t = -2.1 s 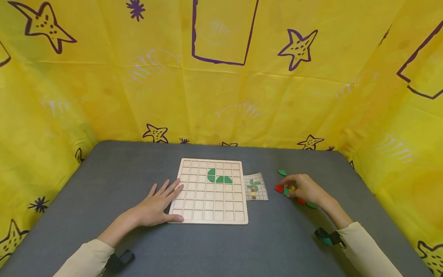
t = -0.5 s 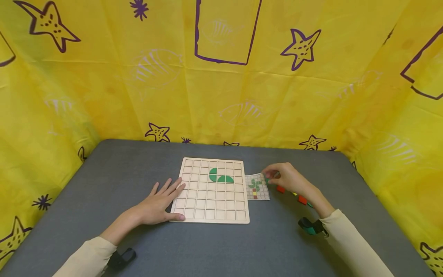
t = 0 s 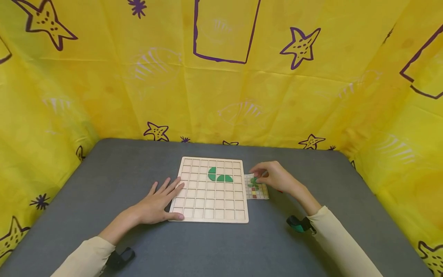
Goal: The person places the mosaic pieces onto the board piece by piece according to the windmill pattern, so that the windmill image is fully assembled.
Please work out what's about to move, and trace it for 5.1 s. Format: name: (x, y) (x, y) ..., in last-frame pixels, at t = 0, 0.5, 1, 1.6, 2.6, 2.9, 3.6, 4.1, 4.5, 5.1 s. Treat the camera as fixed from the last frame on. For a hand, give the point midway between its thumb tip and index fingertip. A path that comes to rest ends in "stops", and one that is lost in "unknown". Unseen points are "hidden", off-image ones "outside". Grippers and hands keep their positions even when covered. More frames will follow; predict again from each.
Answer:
green quarter-circle tile: (254, 181) (245, 183) (233, 185) (227, 185) (220, 186) stops
right hand: (251, 178) (239, 181) (226, 184) (220, 183) (213, 185) (213, 185) (236, 173) (256, 173) (275, 178) (300, 190)

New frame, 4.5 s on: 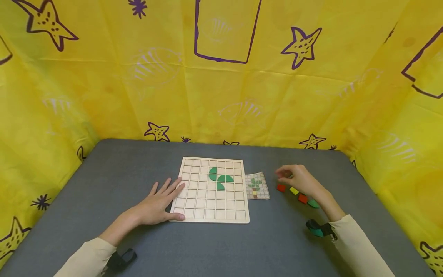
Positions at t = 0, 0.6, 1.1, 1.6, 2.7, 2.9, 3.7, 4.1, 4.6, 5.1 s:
green quarter-circle tile: (313, 203) (313, 203) (312, 202) (313, 200) (306, 187) (301, 185) (283, 180) (274, 179) (258, 182) (235, 189)
right hand: (276, 178) (301, 190) (310, 203) (309, 202) (305, 188) (301, 185) (282, 178) (270, 179) (255, 181) (230, 189)

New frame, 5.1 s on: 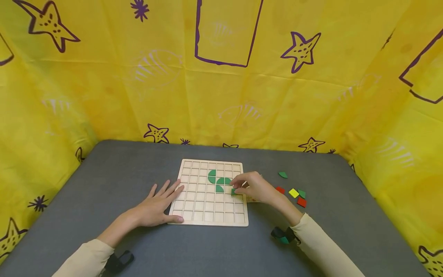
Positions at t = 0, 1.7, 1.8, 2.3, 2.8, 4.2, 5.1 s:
green quarter-circle tile: (234, 192) (219, 197) stops
right hand: (230, 191) (215, 198) (215, 197) (223, 190) (245, 182) (297, 186) (297, 186)

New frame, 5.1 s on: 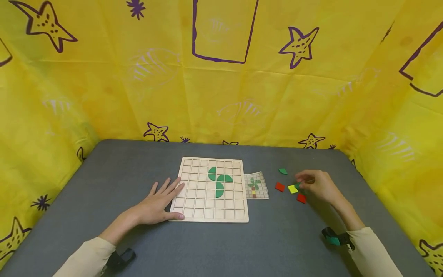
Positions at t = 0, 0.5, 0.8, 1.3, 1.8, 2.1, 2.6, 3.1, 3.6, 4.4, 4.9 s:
green quarter-circle tile: (298, 185) (287, 180) (279, 177) (261, 174) (249, 174) (241, 175) (224, 182) (211, 186) stops
right hand: (297, 182) (286, 175) (276, 173) (257, 172) (243, 171) (234, 171) (218, 179) (203, 183) (201, 183) (201, 184) (213, 177)

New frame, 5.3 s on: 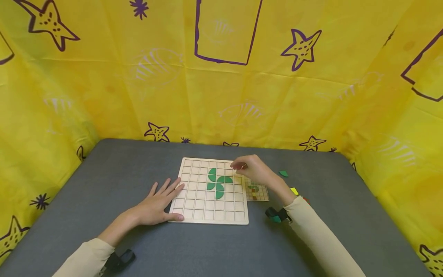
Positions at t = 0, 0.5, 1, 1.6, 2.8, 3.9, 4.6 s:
green quarter-circle tile: (283, 173) hidden hidden (284, 173) (278, 169) (246, 169) (226, 174)
right hand: (231, 171) (258, 167) (272, 171) (281, 174) (275, 168) (241, 168) (222, 174)

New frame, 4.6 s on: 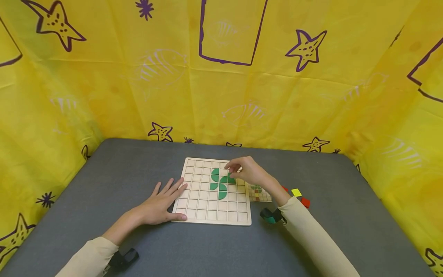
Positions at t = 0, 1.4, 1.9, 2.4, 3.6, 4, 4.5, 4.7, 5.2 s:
green quarter-circle tile: (229, 175) (207, 185) stops
right hand: (225, 174) (201, 180) (198, 180) (200, 183) (235, 173) (250, 176) (269, 179) (275, 181) (280, 190)

